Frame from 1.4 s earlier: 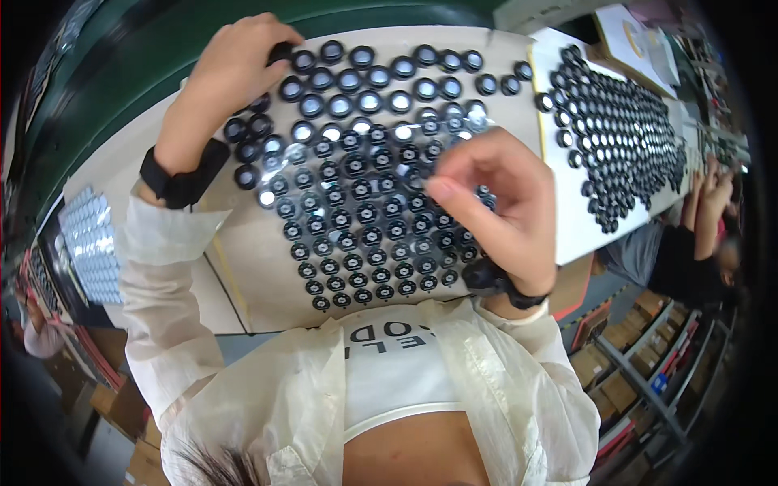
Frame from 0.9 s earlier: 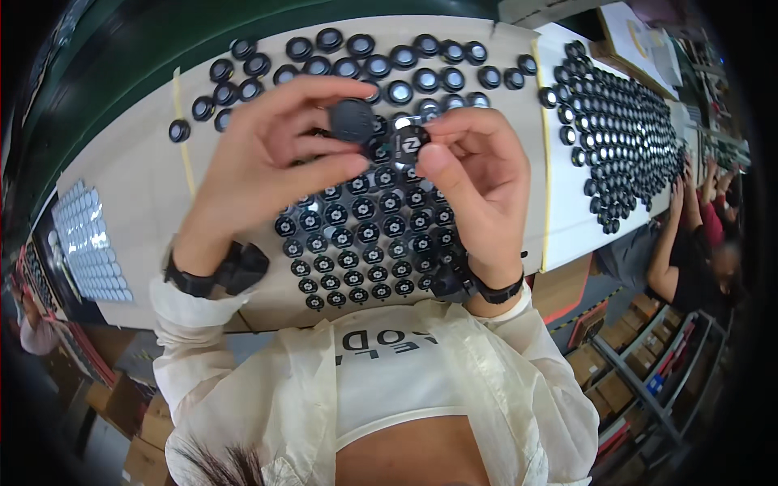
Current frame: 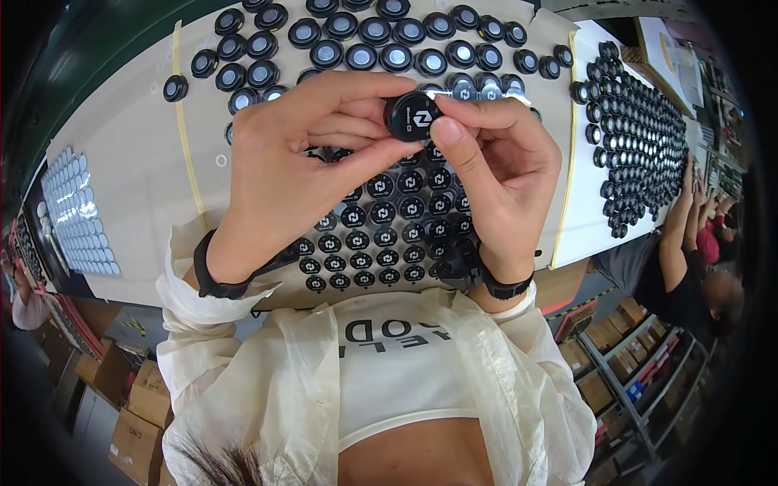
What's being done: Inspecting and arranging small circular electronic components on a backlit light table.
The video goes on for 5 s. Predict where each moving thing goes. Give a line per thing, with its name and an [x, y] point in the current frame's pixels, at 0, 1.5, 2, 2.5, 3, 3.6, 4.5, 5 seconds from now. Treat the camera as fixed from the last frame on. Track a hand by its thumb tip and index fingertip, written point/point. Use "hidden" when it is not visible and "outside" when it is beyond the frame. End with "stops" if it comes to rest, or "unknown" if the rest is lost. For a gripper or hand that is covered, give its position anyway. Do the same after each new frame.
black round housing: hidden hidden [355, 79] [369, 132] [374, 134] [378, 120] [353, 75] hidden
round black logo sticker: hidden [402, 95] [404, 94] [395, 113] [405, 144] [388, 122] [358, 74] hidden
clear sheet of logo stickers: [379, 200] [376, 190] [376, 190] [378, 189] [379, 197] [379, 197] [375, 190] [381, 183]
left hand: [399, 149]/[403, 78] [242, 4]/outside [326, 89]/[358, 48] [363, 160]/[381, 124] [354, 167]/[370, 90] [367, 159]/[384, 80] [341, 98]/[356, 39] outside
right hand: [431, 129]/[435, 105] [451, 131]/[447, 99] [414, 95]/[415, 76] [414, 119]/[416, 107] [422, 153]/[433, 125] [403, 136]/[407, 104] [380, 123]/[375, 78] [432, 127]/[426, 88]

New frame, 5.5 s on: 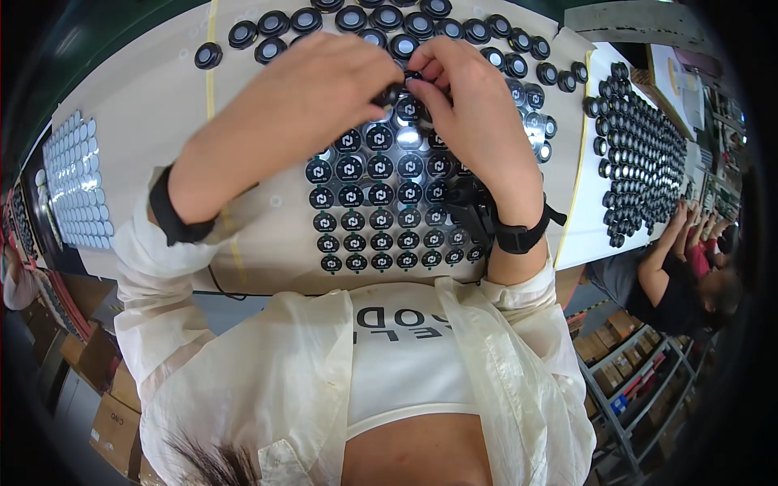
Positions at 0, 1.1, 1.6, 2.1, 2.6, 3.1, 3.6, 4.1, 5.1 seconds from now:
black round housing: [387, 94] [406, 99] [403, 91] [405, 92] [402, 73] hidden hidden hidden hidden
round black logo sticker: [413, 80] [430, 102] [419, 93] [414, 94] [412, 75] hidden hidden hidden hidden
black round housing: hidden hidden hidden hidden hidden hidden [319, 5] [339, 108] [387, 100]
round black logo sticker: [385, 80] [385, 80] [385, 80] [385, 80] [385, 80] [385, 80] [372, 83] [377, 110] [399, 102]
left hand: [368, 111]/[389, 72] [393, 129]/[399, 63] [390, 122]/[388, 64] [391, 117]/[388, 74] [386, 85]/[393, 37] outside [315, 23]/outside [323, 121]/[343, 84] [370, 129]/[382, 62]
right hand: [418, 83]/[421, 67] [443, 115]/[451, 101] [431, 104]/[439, 95] [419, 101]/[431, 103] [424, 87]/[445, 87] [458, 134]/[461, 111] [385, 85]/[386, 65] [392, 111]/[398, 93] [415, 109]/[421, 83]

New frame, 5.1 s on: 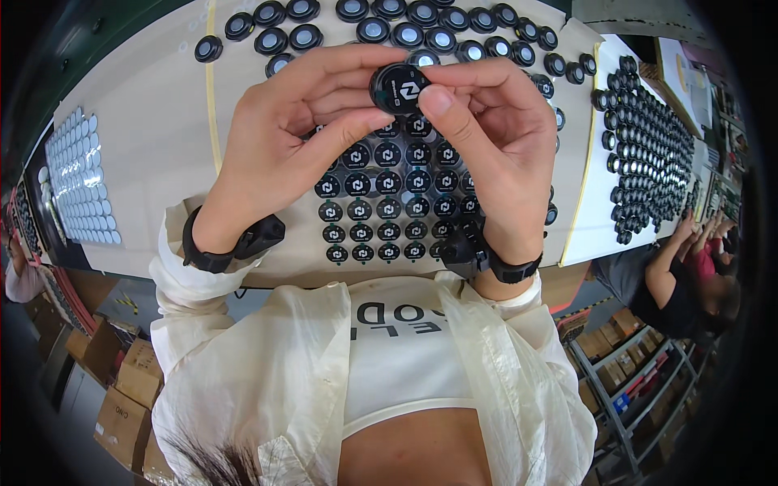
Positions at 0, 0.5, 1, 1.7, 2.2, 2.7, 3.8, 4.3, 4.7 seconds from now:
black round housing: [393, 89] [389, 83] [358, 0] hidden hidden hidden hidden hidden hidden
round black logo sticker: [405, 90] [397, 85] [362, 0] hidden hidden hidden hidden hidden hidden
black round housing: [239, 26] [239, 26] [239, 26] [239, 26] [239, 26] [244, 23] [379, 88] [381, 86] [353, 19]
round black logo sticker: [351, 71] [351, 71] [351, 71] [354, 69] [369, 101] [404, 89] [390, 89] [389, 86] [364, 20]
left hand: [375, 118]/[387, 50] [376, 114]/[383, 53] [345, 15]/outside [325, 111]/[344, 64] [303, 93]/[320, 39] [238, 44]/[241, 11] [368, 117]/[377, 54] [367, 118]/[376, 57] [337, 46]/outside
right hand: [421, 97]/[427, 70] [407, 91]/[412, 79] [390, 98]/[391, 42] [363, 73]/[367, 57] [380, 115]/[387, 103] [412, 105]/[416, 68] [401, 99]/[408, 72] [398, 100]/[407, 80] [377, 98]/[374, 47]

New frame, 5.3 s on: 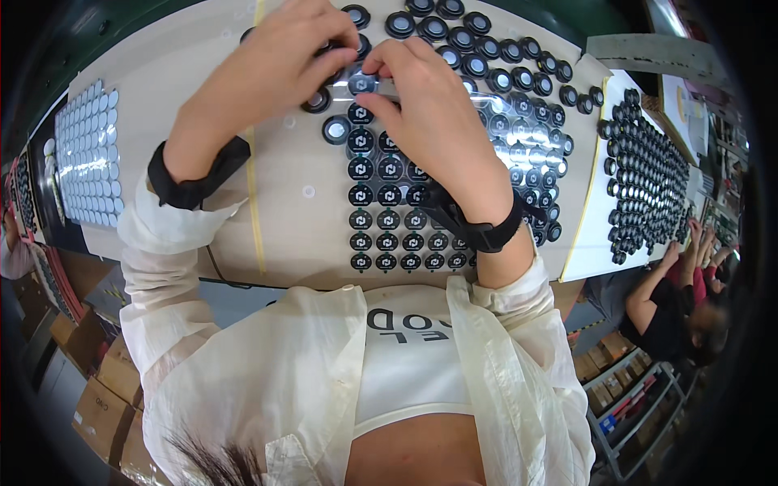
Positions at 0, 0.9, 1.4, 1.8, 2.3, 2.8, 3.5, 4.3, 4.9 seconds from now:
black round housing: [248, 36] [251, 40] [366, 88] [417, 116] [418, 105] [435, 113] [437, 116] hidden hidden
round black logo sticker: [362, 84] [408, 142] [431, 141] [423, 117] [432, 121] [449, 114] [440, 117] hidden hidden
left hand: [344, 54]/[351, 38] [265, 42]/[265, 9] [345, 113]/[365, 64] [402, 141]/[418, 91] [399, 134]/[409, 79] [413, 139]/[428, 79] [413, 141]/[433, 86] outside [377, 162]/[414, 104]
right hand: [372, 97]/[379, 73] [414, 152]/[427, 140] [440, 142]/[439, 139] [436, 125]/[447, 113] [444, 127]/[452, 111] [461, 119]/[465, 99] [450, 122]/[452, 112] [442, 137]/[436, 96] [427, 121]/[430, 106]

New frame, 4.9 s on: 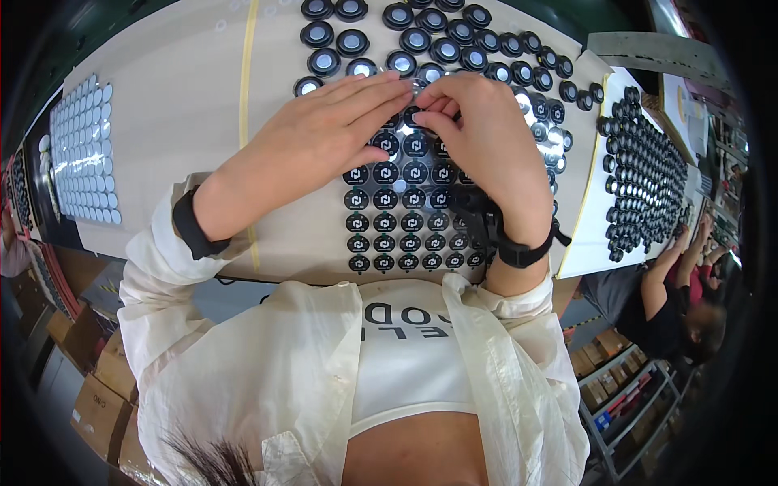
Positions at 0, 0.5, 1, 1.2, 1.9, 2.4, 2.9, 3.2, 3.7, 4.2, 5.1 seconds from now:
black round housing: [317, 7] [317, 7] [317, 8] [318, 12] [453, 113] [454, 112] [444, 113] [442, 114] [466, 117] [470, 118] hidden
round black logo sticker: [413, 117] [409, 129] [435, 147] [433, 145] [477, 116] [460, 114] [448, 114] [445, 114] [466, 118] [468, 121] hidden
left hand: [374, 155]/[412, 97] [375, 163]/[412, 100] outside outside [437, 142]/[455, 81] [433, 139]/[455, 78] [431, 136]/[452, 87] [430, 135]/[452, 88] [458, 135]/[479, 65] [449, 135]/[455, 82] outside
right hand: [425, 114]/[429, 99] [422, 132]/[429, 123] [446, 162]/[457, 152] [443, 154]/[453, 139] [500, 130]/[499, 102] [473, 122]/[476, 98] [460, 126]/[466, 111] [459, 123]/[465, 103] [477, 119]/[464, 83] [478, 132]/[471, 95] [486, 140]/[490, 111]

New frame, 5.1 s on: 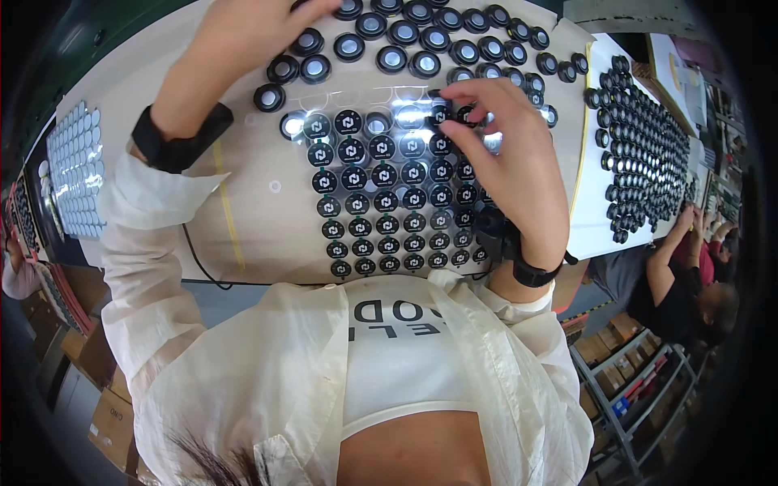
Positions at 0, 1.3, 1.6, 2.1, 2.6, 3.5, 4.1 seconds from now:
black round housing: hidden [367, 93] [374, 99] [374, 85] [367, 67] [397, 86] [400, 87]
round black logo sticker: [410, 117] [373, 108] [389, 114] [404, 93] [450, 82] [406, 87] [406, 89]
left hand: outside [347, 128]/[377, 81] [350, 131]/[384, 79] [362, 114]/[391, 63] [361, 100]/[373, 33] [393, 116]/[391, 55] [390, 115]/[391, 57]
right hand: [456, 123]/[457, 92] [409, 137]/[414, 83] [406, 131]/[418, 73] [397, 126]/[412, 103] [449, 109]/[472, 78] [424, 94]/[423, 71] [424, 91]/[423, 71]

